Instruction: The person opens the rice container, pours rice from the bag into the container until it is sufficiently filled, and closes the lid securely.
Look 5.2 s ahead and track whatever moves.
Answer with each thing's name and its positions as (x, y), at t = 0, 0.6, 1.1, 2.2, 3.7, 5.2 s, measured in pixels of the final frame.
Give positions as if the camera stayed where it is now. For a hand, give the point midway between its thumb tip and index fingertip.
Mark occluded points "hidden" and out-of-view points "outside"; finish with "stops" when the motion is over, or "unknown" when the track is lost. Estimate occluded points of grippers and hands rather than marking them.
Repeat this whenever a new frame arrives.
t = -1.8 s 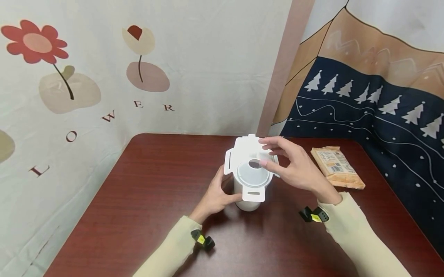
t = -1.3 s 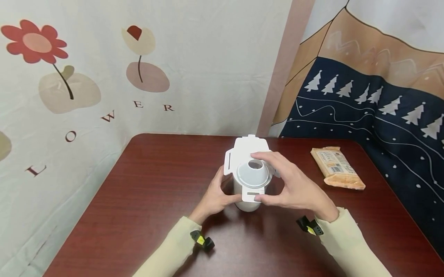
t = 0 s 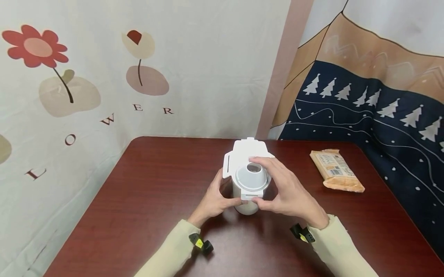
right hand: (246, 180) (245, 180) (253, 175) (252, 145) (260, 151) (259, 152)

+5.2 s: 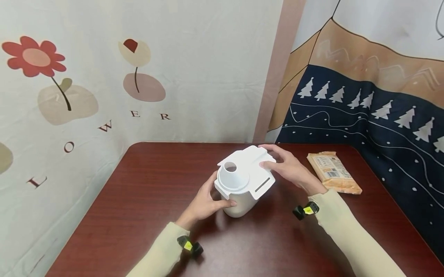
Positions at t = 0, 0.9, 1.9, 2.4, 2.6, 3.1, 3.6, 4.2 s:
left hand: (227, 186) (223, 183) (225, 186) (224, 182) stops
right hand: (255, 155) (255, 156) (254, 155) (259, 158) (259, 158) (259, 158) (257, 161) (247, 175)

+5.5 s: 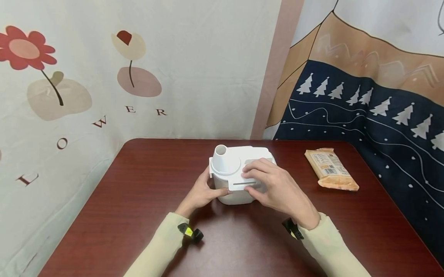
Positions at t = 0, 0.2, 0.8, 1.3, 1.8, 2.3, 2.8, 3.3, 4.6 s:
right hand: (239, 185) (239, 185) (238, 184) (238, 182) (239, 182) (238, 183) (253, 164) (260, 154) (258, 164)

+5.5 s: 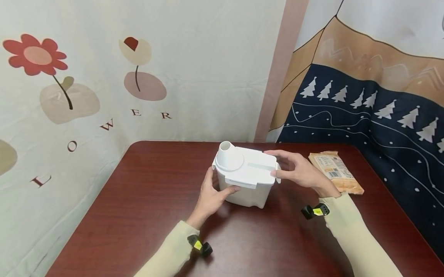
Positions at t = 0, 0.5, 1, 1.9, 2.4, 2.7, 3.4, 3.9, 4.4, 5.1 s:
left hand: (224, 176) (222, 169) (220, 169) (223, 173) (221, 170) (220, 171) (222, 171) (223, 167) stops
right hand: (262, 164) (261, 169) (259, 170) (258, 172) (253, 176) (255, 176) (250, 179) (246, 180) (243, 182) (243, 184)

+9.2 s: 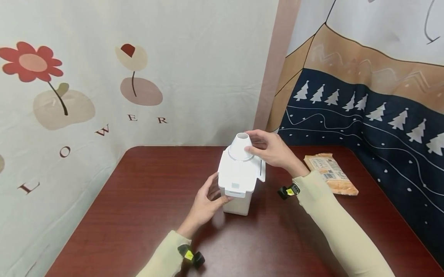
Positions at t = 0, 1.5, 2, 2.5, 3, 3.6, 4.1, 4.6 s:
left hand: (221, 184) (219, 185) (216, 182) (214, 177) (217, 183) (221, 184) (218, 180) (216, 176)
right hand: (240, 143) (246, 143) (249, 145) (254, 149) (253, 146) (251, 147) (253, 150) (255, 152)

